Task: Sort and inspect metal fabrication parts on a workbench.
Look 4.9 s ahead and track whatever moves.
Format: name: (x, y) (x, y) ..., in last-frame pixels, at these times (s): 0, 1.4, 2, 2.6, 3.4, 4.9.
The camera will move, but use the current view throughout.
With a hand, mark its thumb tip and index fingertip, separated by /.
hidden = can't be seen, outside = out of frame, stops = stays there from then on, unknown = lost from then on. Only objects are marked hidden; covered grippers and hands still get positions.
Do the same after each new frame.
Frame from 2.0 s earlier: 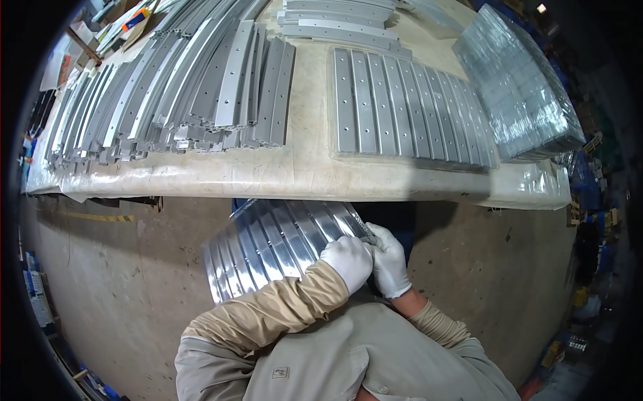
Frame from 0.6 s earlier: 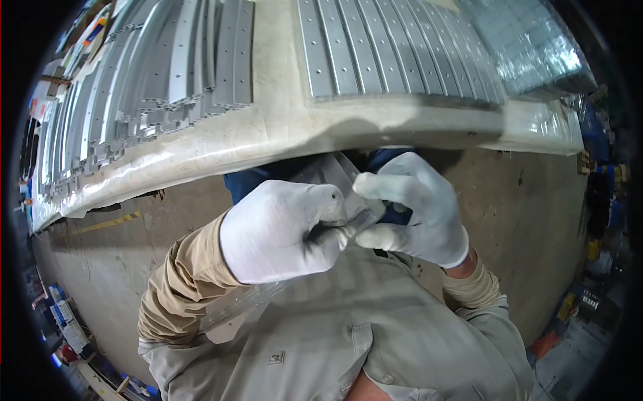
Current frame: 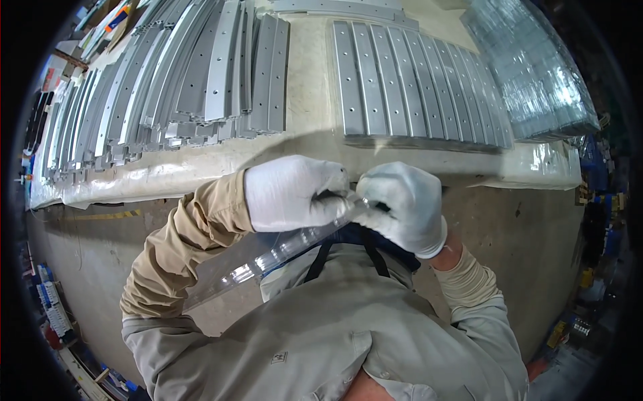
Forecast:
clear ribbed plastic tray: (276, 253) (257, 262) (274, 264) (271, 268) (261, 265) (476, 69)
clear ribbed plastic tray: (276, 253) (246, 272) (263, 274) (261, 279) (256, 268) (290, 235)
left hand: (335, 209)/(334, 202) (328, 212)/(328, 196) (313, 218)/(308, 211) (332, 221)/(324, 211) (286, 205)/(283, 191) (176, 217)/(182, 192)
right hand: (358, 208)/(365, 187) (334, 200)/(360, 192) (347, 185)/(349, 173) (346, 217)/(345, 201) (321, 196)/(325, 189) (482, 48)/(482, 47)

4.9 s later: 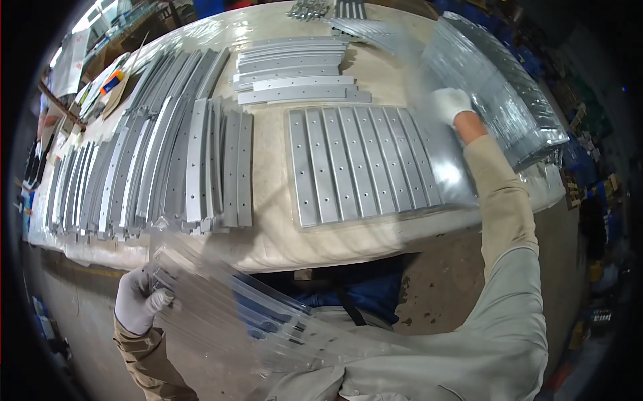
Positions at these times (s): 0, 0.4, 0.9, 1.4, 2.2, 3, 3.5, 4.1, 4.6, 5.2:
clear ribbed plastic tray: (432, 125) (366, 175) (385, 165) (393, 161) (390, 158) (377, 166) (380, 166) (392, 189) (417, 199) (416, 187)
clear ribbed plastic tray: (251, 316) (296, 266) (292, 168) (347, 31) (380, 54) stops
tray filled with metal strips: (367, 160) (367, 160) (367, 160) (367, 160) (367, 160) (376, 169) (379, 169) (392, 191) (417, 201) (415, 189)
left hand: (173, 297)/(177, 276) (198, 235)/(202, 220) (222, 91)/(226, 100) (288, 25)/(291, 30) (344, 22)/(332, 14) (311, 176)/(278, 145) (309, 169)/(277, 143) (320, 154)/(310, 128) (381, 129)/(385, 111) (380, 107)/(384, 91)
right hand: (435, 103)/(436, 100) (417, 109)/(416, 106) (409, 224)/(411, 187) (400, 258)/(398, 204) (372, 216)/(372, 182) (458, 162)/(463, 151) (469, 195)/(473, 187) (469, 249)/(460, 241) (446, 285)/(429, 275) (425, 261)/(398, 270)

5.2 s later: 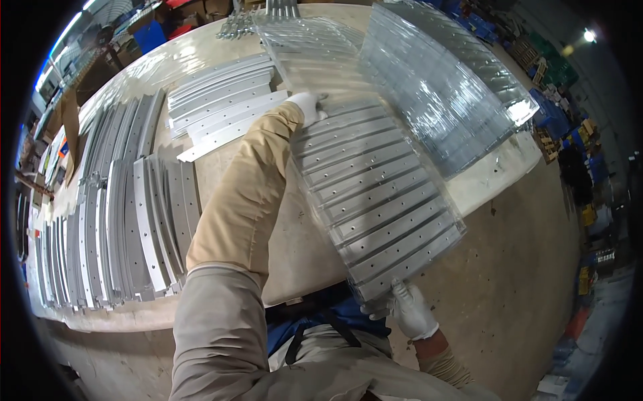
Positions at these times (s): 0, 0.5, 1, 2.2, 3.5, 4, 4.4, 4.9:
clear ribbed plastic tray: (377, 195) (380, 194) (366, 240) (321, 217) (256, 236) stops
tray filled with metal strips: (377, 197) (378, 196) (368, 237) (322, 215) (257, 237) stops
metal strip with holes: hidden hidden hidden hidden (233, 133) (242, 130) (230, 104) (276, 217)
metal strip with holes: hidden hidden hidden hidden (232, 126) (244, 121) (226, 100) (261, 191)
left hand: (325, 115)/(327, 95) (330, 115)/(324, 99) (289, 212)/(263, 189) (295, 292)/(229, 254) (295, 282)/(257, 251) (294, 278)/(255, 249) (294, 278)/(257, 251) (276, 242)/(252, 220)
right hand: (398, 277)/(373, 287) (398, 280)/(384, 272) (452, 281)/(447, 276) (433, 186)/(433, 174) (264, 123)/(261, 112) (283, 117)/(281, 107) (280, 102)/(278, 84) (303, 243)/(286, 221)

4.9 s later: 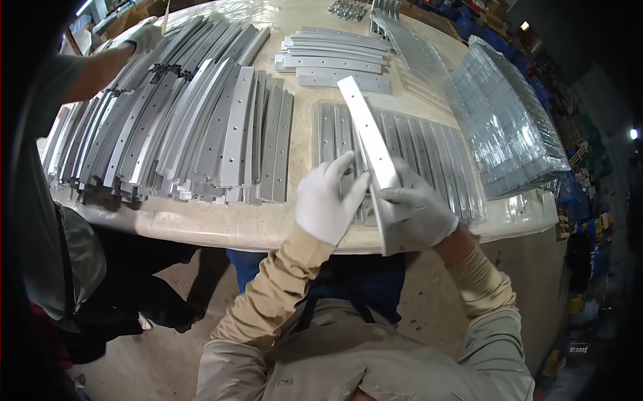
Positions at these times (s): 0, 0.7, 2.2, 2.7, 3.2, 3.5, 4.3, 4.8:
metal strip with holes: (372, 165) (328, 154) stops
metal strip with holes: (370, 138) (360, 168) (348, 158) (348, 156) (347, 157) (346, 156) (357, 159) (361, 162)
left hand: (370, 183)/(349, 160) (331, 148)/(325, 157) (347, 203)/(336, 166) (346, 218)/(339, 182) (347, 216)/(336, 183) (357, 218)/(341, 185) (357, 222)/(350, 195) (365, 229)/(354, 200)
right hand: (389, 193)/(377, 172) (367, 181)/(359, 159) (348, 213)/(352, 170) (353, 225)/(352, 194) (359, 166)/(357, 143) (345, 101)/(348, 94) (345, 96)/(355, 97) (347, 101)/(358, 100)

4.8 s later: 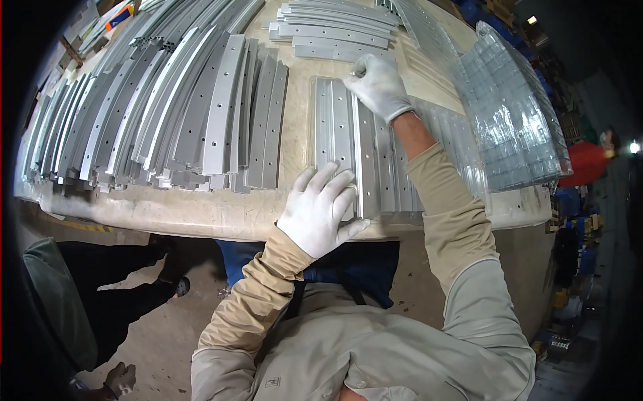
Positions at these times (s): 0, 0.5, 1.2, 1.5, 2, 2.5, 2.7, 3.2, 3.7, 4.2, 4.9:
metal strip with holes: (365, 145) (363, 146) (354, 137) stops
metal strip with holes: hidden hidden hidden hidden hidden (348, 59) (343, 62) (350, 58) (329, 54) (423, 101) (368, 140)
metal strip with holes: hidden hidden hidden hidden hidden (349, 49) (344, 53) (352, 48) (331, 48) (408, 103) (298, 215)
metal strip with holes: hidden hidden hidden hidden hidden hidden hidden (352, 53) (329, 51) (403, 108) (311, 217)
left hand: (364, 220)/(354, 187) (365, 215)/(351, 185) (357, 206)/(313, 154) (350, 201)/(313, 153) (345, 198)/(315, 153) (352, 205)/(326, 158) (350, 205)/(324, 159) (356, 187)/(321, 142) (331, 35)/(349, 41) (439, 98)/(422, 88) (315, 208)/(332, 194)
right hand: (351, 75)/(362, 75) (347, 76)/(360, 78) (474, 161)/(489, 151) (479, 182)/(485, 173) (486, 198)/(489, 187) (382, 69)/(399, 51) (381, 79)/(393, 60) (392, 73)/(393, 59) (368, 89)/(382, 73) (443, 80)/(403, 78) (362, 129)/(379, 117)

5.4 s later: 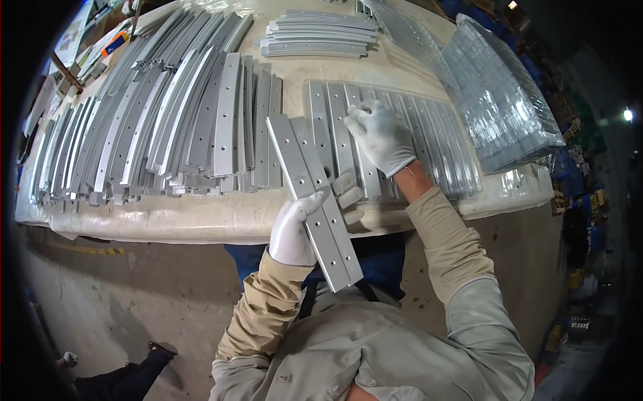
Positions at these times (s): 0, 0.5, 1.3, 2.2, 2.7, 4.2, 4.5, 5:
metal strip with holes: (308, 204) (294, 202) (388, 149) (374, 140) stops
metal strip with holes: (327, 200) (317, 200) (320, 200) (319, 188) (346, 176) (394, 140) (396, 145) (400, 149)
left hand: (318, 193)/(338, 175) (305, 182)/(323, 165) (301, 167)/(344, 169) (288, 159)/(350, 155) (342, 153)/(357, 159) (310, 174)/(306, 146) (308, 181)/(304, 153) (308, 185)/(294, 156)
right hand: (348, 123)/(358, 107) (356, 144)/(365, 124) (399, 169)/(402, 147) (369, 195)/(379, 159) (367, 247)/(376, 198) (395, 179)/(404, 165) (399, 182)/(405, 172) (437, 180)/(443, 166)

